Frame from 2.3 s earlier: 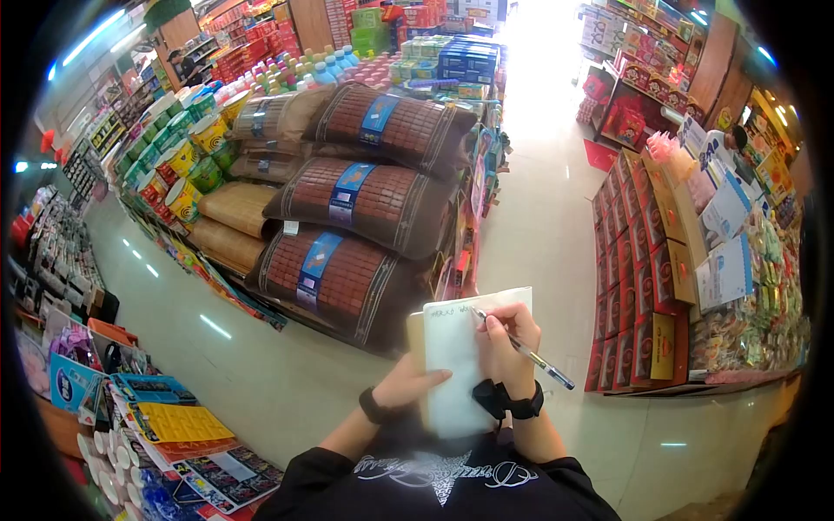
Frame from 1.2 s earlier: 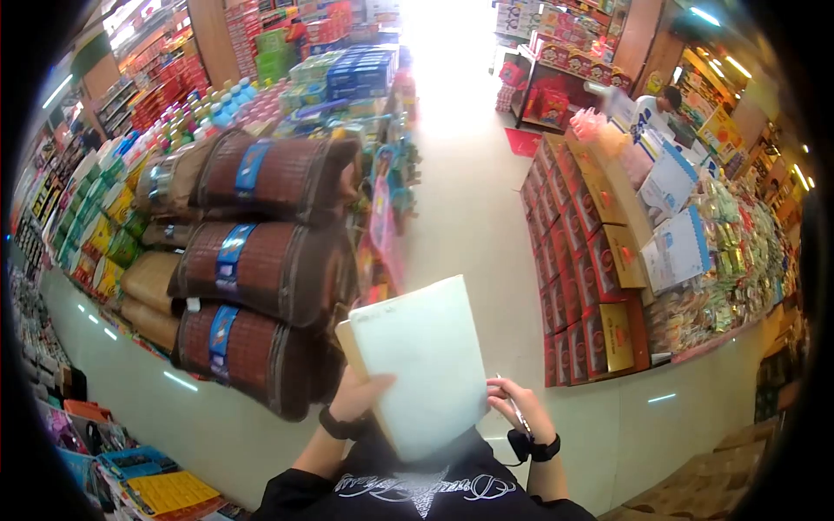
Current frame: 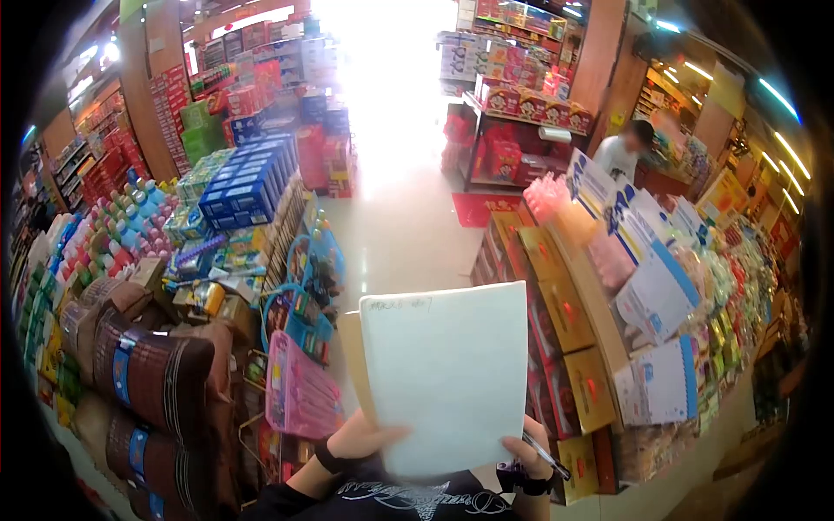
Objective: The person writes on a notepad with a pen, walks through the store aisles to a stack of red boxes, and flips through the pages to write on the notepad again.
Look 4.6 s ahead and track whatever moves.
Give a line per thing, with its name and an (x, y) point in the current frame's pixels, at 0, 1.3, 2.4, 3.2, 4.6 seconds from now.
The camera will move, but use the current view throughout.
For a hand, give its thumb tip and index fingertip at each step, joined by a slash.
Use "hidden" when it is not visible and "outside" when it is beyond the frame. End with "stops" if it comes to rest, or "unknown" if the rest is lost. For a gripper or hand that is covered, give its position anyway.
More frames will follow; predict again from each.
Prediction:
white notepad with tan cover: (443, 383) (456, 179) (426, 124) (459, 106) (450, 104)
pen: (545, 455) (514, 204) (457, 133) (489, 115) (477, 111)
left hand: (405, 431)/(412, 405) (446, 197)/(445, 196) (413, 131)/(414, 134) (452, 112)/(451, 114) (441, 109)/(442, 112)
right hand: (506, 441)/(498, 420) (489, 197)/(489, 195) (444, 130)/(445, 132) (477, 113)/(478, 113) (466, 109)/(466, 110)

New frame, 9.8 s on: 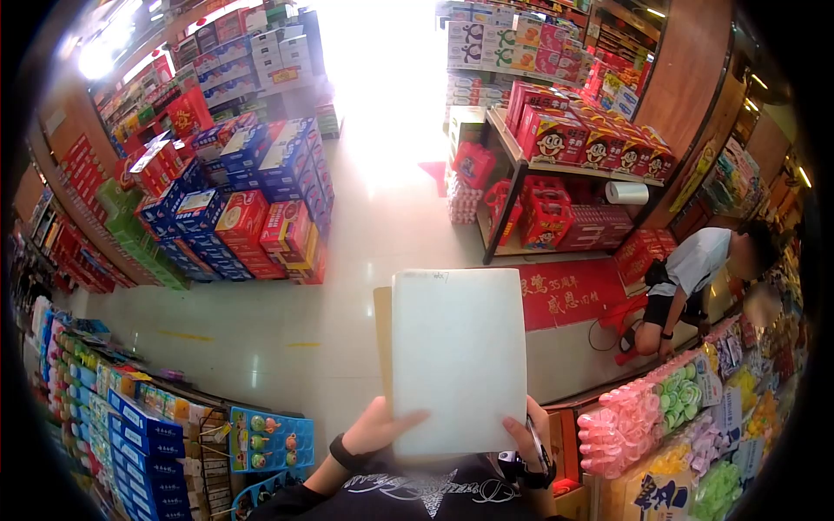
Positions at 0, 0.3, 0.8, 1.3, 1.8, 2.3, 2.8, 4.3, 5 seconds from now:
white notepad with tan cover: (456, 362) (455, 361) (448, 358) (344, 364) (252, 351) (210, 351) (212, 342) (253, 326) (238, 336)
pen: (537, 444) (536, 443) (535, 437) (462, 405) (348, 380) (279, 375) (286, 359) (331, 355) (313, 371)
right hand: (504, 418)/(506, 401) (503, 418)/(504, 400) (499, 412)/(500, 396) (416, 398)/(406, 374) (309, 377)/(304, 358) (251, 372)/(249, 357) (254, 357)/(257, 350) (304, 349)/(305, 321) (291, 395)/(298, 322)

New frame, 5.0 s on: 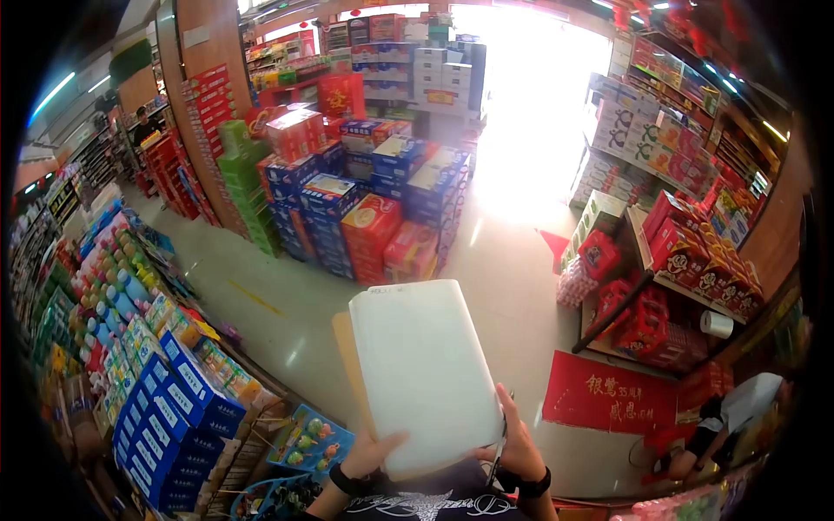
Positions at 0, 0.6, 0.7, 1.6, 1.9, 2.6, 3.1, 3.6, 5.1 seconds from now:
white notepad with tan cover: (420, 378) (421, 367) (422, 367) (426, 365) (422, 367) (369, 376) (343, 384) (319, 394) (305, 396)
pen: (503, 436) (511, 437) (512, 437) (528, 441) (525, 443) (493, 424) (489, 417) (469, 406) (442, 420)
left hand: (406, 434)/(404, 417) (405, 430)/(404, 411) (405, 428)/(407, 414) (411, 425)/(410, 408) (404, 425)/(404, 412) (365, 442)/(366, 429) (345, 452)/(340, 430) (327, 460)/(322, 441) (322, 460)/(314, 442)
right hand: (467, 453)/(502, 387) (479, 444)/(507, 385) (484, 439)/(507, 384) (496, 431)/(504, 392) (492, 432)/(495, 394) (459, 423)/(450, 392) (451, 410)/(427, 411) (420, 412)/(402, 415) (395, 409)/(397, 409)

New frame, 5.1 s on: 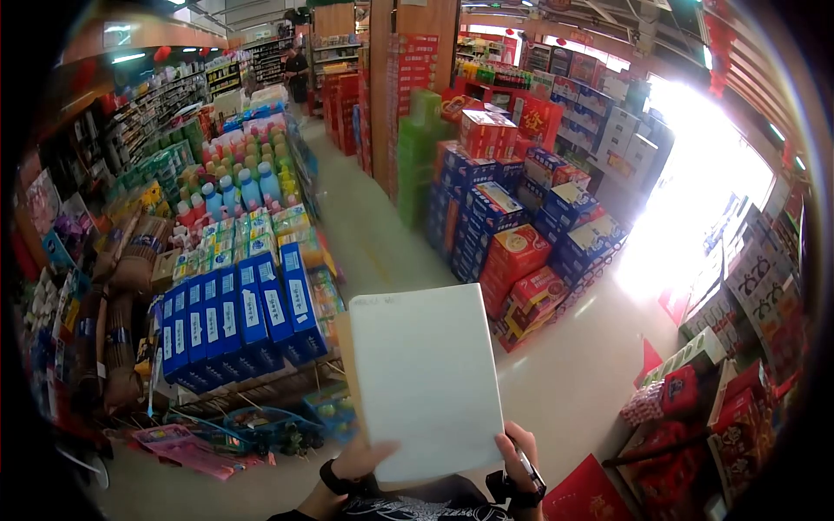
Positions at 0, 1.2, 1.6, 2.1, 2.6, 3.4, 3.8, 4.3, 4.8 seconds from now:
white notepad with tan cover: (422, 383) (430, 385) (435, 384) (436, 383) (437, 385) (438, 385) (440, 384) stops
left hand: (396, 444)/(397, 424) (400, 442)/(402, 424) (402, 442)/(404, 422) (404, 440)/(407, 419) (406, 443)/(409, 420) (409, 445)/(412, 420) (411, 447)/(412, 423) (410, 442)/(410, 419) (413, 440)/(415, 420)
right hand: (499, 437)/(494, 437) (509, 445)/(508, 458) (506, 447)/(509, 458) (500, 445)/(503, 453) (501, 448)/(506, 457) (484, 457)/(495, 434) stops

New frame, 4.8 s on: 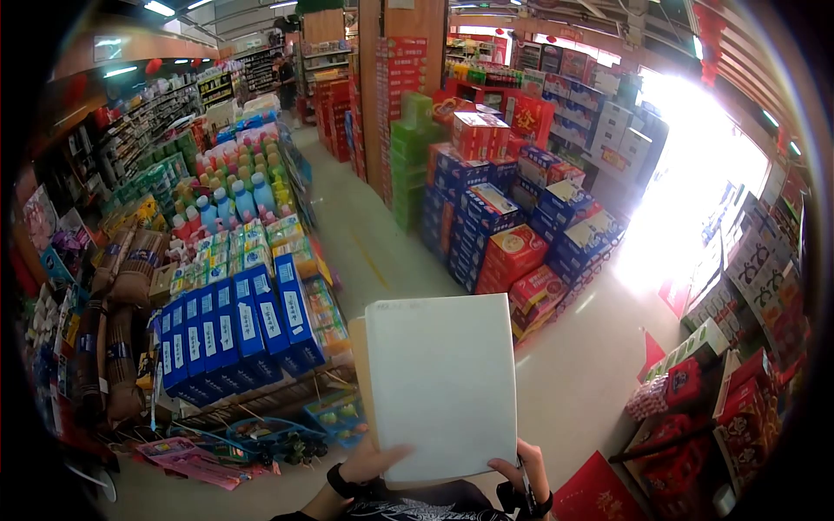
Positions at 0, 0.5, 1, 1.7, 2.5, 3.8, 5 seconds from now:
white notepad with tan cover: (440, 388) (440, 389) (440, 390) (438, 392) (453, 395) (533, 414) (544, 420)
pen: (525, 481) (525, 481) (524, 483) (524, 485) (535, 487) (569, 514) outside
left hand: (411, 449)/(412, 428) (411, 449)/(412, 428) (410, 448)/(412, 429) (409, 447)/(411, 429) (421, 446)/(421, 424) (473, 446)/(481, 439) (486, 448)/(494, 433)
right hand: (487, 461)/(495, 444) (488, 459)/(495, 445) (487, 460)/(494, 448) (486, 463)/(494, 450) (500, 469)/(511, 445) (541, 506)/(584, 467) (562, 500)/(589, 472)

